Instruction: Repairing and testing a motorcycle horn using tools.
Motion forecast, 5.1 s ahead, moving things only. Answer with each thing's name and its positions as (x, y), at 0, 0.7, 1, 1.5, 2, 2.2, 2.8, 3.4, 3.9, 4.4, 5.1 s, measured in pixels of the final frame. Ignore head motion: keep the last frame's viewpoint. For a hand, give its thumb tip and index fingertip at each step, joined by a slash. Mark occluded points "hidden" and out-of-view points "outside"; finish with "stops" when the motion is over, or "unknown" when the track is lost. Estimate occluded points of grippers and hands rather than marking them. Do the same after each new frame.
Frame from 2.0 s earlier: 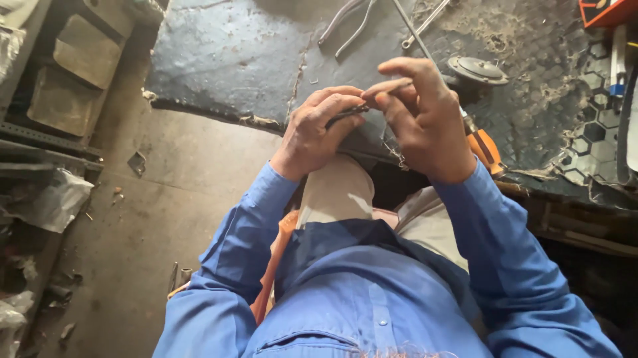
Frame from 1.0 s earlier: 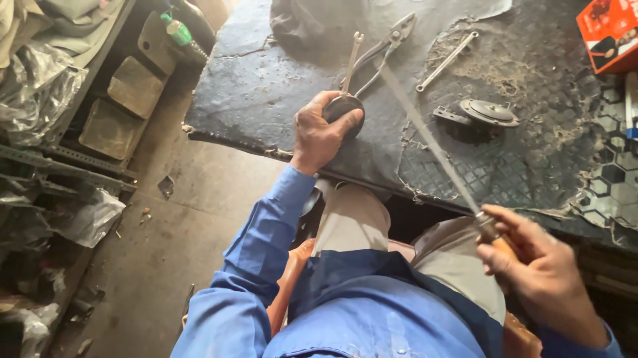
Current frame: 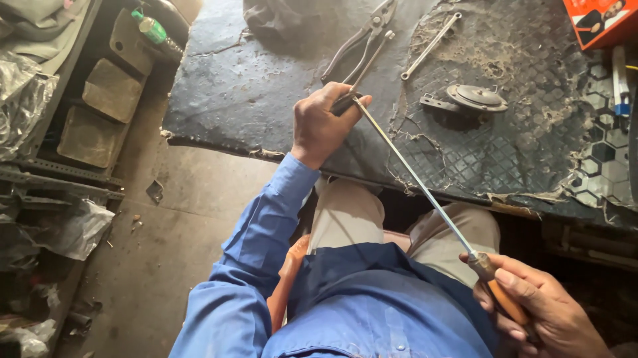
black round horn: (344, 103) (362, 113) (378, 106) (375, 109) (371, 109) (371, 108) (376, 111) (373, 109) (372, 107) (370, 104) (365, 103)
long orange-handled screwdriver: (444, 215) (446, 227) (437, 225) (425, 228) (421, 229) (424, 225) (451, 228) (461, 226) (479, 218) (488, 211) (491, 206)
small steel spanner: (372, 63) (396, 88) (410, 93) (403, 100) (402, 98) (403, 91) (400, 89) (392, 80) (386, 74) (376, 71) (371, 70)
left hand: (368, 99)/(351, 91) (382, 116)/(364, 108) (382, 113)/(376, 103) (374, 116)/(370, 105) (374, 118)/(369, 105) (375, 119)/(370, 105) (380, 120)/(374, 107) (389, 114)/(371, 107) (387, 110)/(373, 104) (386, 107)/(370, 102) (383, 101)/(364, 99)
right hand: (510, 272)/(478, 261) (492, 287)/(470, 271) (474, 282)/(447, 269) (458, 273)/(427, 267) (449, 278)/(427, 263) (452, 280)/(434, 261) (479, 283)/(472, 259) (505, 281)/(489, 265) (524, 275)/(511, 259) (520, 264)/(516, 244) (522, 262)/(514, 236)

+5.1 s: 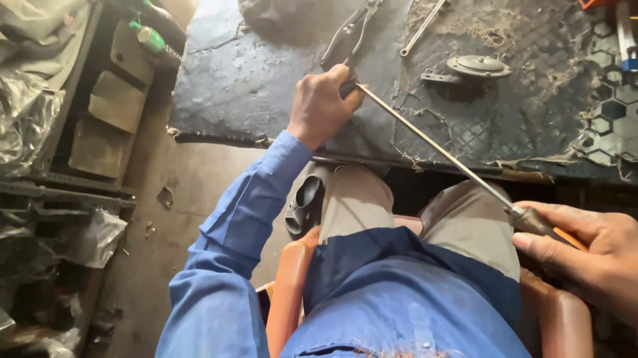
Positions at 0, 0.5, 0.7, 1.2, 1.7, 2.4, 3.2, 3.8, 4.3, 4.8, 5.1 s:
black round horn: (347, 87) (344, 85) (339, 85) (342, 84) (339, 81) (333, 78) (332, 77) (332, 78) (330, 80) stops
long orange-handled screwdriver: (485, 185) (495, 174) (488, 184) (503, 172) (519, 160) (515, 150) (517, 151) (516, 154) (510, 153) (506, 146) (505, 146)
small steel spanner: (350, 53) (343, 50) (338, 49) (342, 46) (337, 42) (329, 39) (326, 39) (327, 39) (324, 42) (319, 36) (319, 37)
left hand: (365, 84)/(346, 84) (364, 83)/(343, 83) (361, 80)/(340, 82) (364, 83)/(344, 80) (362, 78)/(344, 74) (353, 74)/(337, 69) (352, 74)/(335, 69) stops
right hand: (521, 241)/(513, 214) (533, 231)/(533, 181) (548, 232)/(535, 198) (566, 224)/(566, 180) (614, 207)/(602, 205) outside (605, 219)/(609, 214) (602, 224)/(613, 215) (621, 221)/(616, 208) (620, 198)/(636, 180) (617, 195)/(627, 183)

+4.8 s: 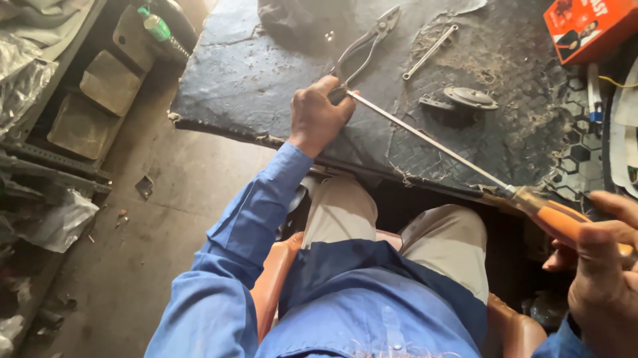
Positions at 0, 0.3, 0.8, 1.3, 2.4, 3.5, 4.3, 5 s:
black round horn: (337, 95) (337, 97) (338, 96) (359, 118) (367, 152) (374, 160) (375, 161) (375, 154)
long orange-handled screwdriver: (488, 176) (488, 175) (496, 169) (602, 255) (428, 186) (422, 198) (428, 207) (420, 196)
small steel spanner: (336, 60) (336, 61) (340, 61) (368, 84) (397, 137) (390, 146) (392, 147) (395, 142)
left hand: (358, 96)/(343, 91) (357, 95)/(343, 90) (357, 97)/(343, 90) (377, 118)/(363, 110) (377, 149)/(375, 128) (379, 160)/(387, 133) (379, 164)/(390, 135) (381, 159)/(390, 125)
right hand: (578, 225)/(589, 214) (577, 222)/(582, 215) (575, 217)/(568, 210) outside (409, 126)/(417, 132) (385, 149)/(386, 153) (386, 151)/(386, 155) (387, 136)/(388, 140)

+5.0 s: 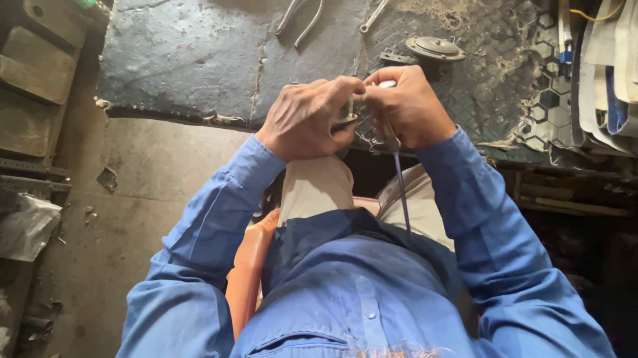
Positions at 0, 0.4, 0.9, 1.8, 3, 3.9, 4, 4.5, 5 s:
black round horn: (343, 118) (304, 70) (293, 80) (296, 110) (305, 120) (309, 102) (307, 97) (303, 87) (302, 74)
long orange-handled screwdriver: (397, 159) (405, 147) (413, 150) (346, 147) (375, 143) (354, 76) (359, 81) (404, 106) (403, 83)
small steel spanner: (365, 99) (388, 109) (391, 113) (322, 106) (336, 122) (331, 92) (331, 90) (330, 75) (329, 57)
left hand: (350, 122)/(356, 82) (304, 51)/(303, 39) (301, 87)/(295, 64) (316, 120)/(309, 86) (319, 130)/(318, 107) (318, 114)/(319, 94) (316, 107)/(316, 88) (316, 100)/(316, 77) (321, 92)/(316, 67)
right hand: (355, 93)/(357, 98) (374, 79)/(373, 78) (386, 76)/(385, 78) (337, 86)/(337, 79) (353, 129)/(350, 121) (343, 88)/(340, 81) (342, 88)/(340, 81) (338, 70)/(340, 64) (336, 45)/(340, 42)

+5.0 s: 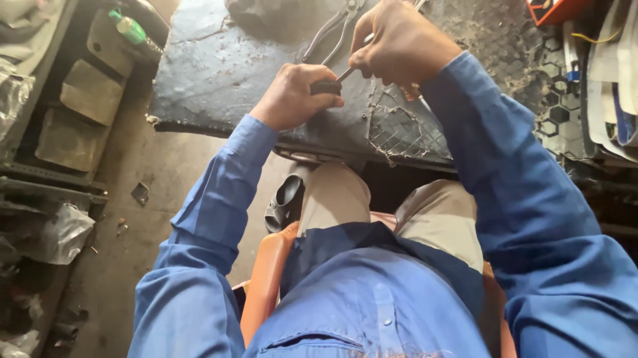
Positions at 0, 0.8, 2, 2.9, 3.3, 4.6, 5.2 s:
black round horn: (325, 88) (324, 84) (316, 81) (308, 73) (312, 77) (313, 78) (318, 86)
long orange-handled screwdriver: (414, 93) (393, 103) hidden (407, 180) (410, 182) (414, 180) (401, 189)
small steel spanner: (348, 73) (345, 59) (335, 42) (322, 38) (329, 44) (334, 47) (343, 59)
left hand: (341, 103)/(337, 83) (338, 98)/(334, 77) (335, 90)/(326, 73) (326, 76)/(314, 67) (326, 79)/(318, 68) (328, 81)/(319, 70) (335, 89)/(323, 79)

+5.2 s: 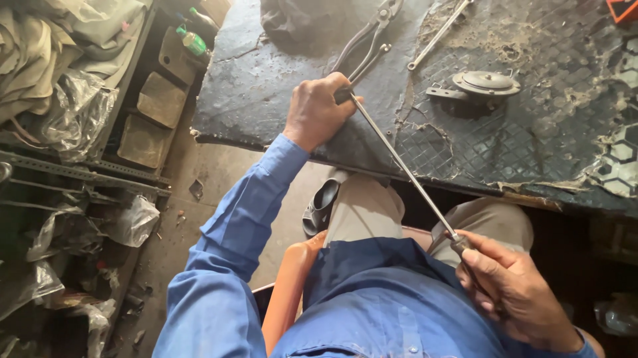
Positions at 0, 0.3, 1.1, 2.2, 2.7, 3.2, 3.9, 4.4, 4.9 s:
black round horn: (342, 95) (343, 96) (345, 92) (342, 84) (345, 86) (347, 85) (345, 80) (339, 82) (326, 91)
long orange-handled screwdriver: (432, 205) (433, 204) (441, 200) (441, 194) (449, 202) (451, 201) (460, 147) (376, 118) (376, 118)
small steel spanner: (368, 66) (368, 65) (369, 60) (355, 50) (356, 57) (361, 55) (349, 46) (322, 55) (348, 64)
left hand: (359, 99)/(347, 87) (365, 99)/(348, 87) (365, 96)/(348, 85) (363, 87)/(344, 80) (366, 90)/(346, 82) (365, 88)/(346, 83) (364, 85)/(347, 71) (359, 90)/(344, 74) (351, 95)/(333, 82)
right hand: (472, 249)/(450, 234) (470, 251)/(453, 235) (474, 240)/(461, 227) (478, 252)/(468, 226) (482, 252)/(481, 214) (485, 249)/(477, 221) (490, 186)/(493, 154) (343, 59)/(333, 29) (364, 45)/(359, 44)

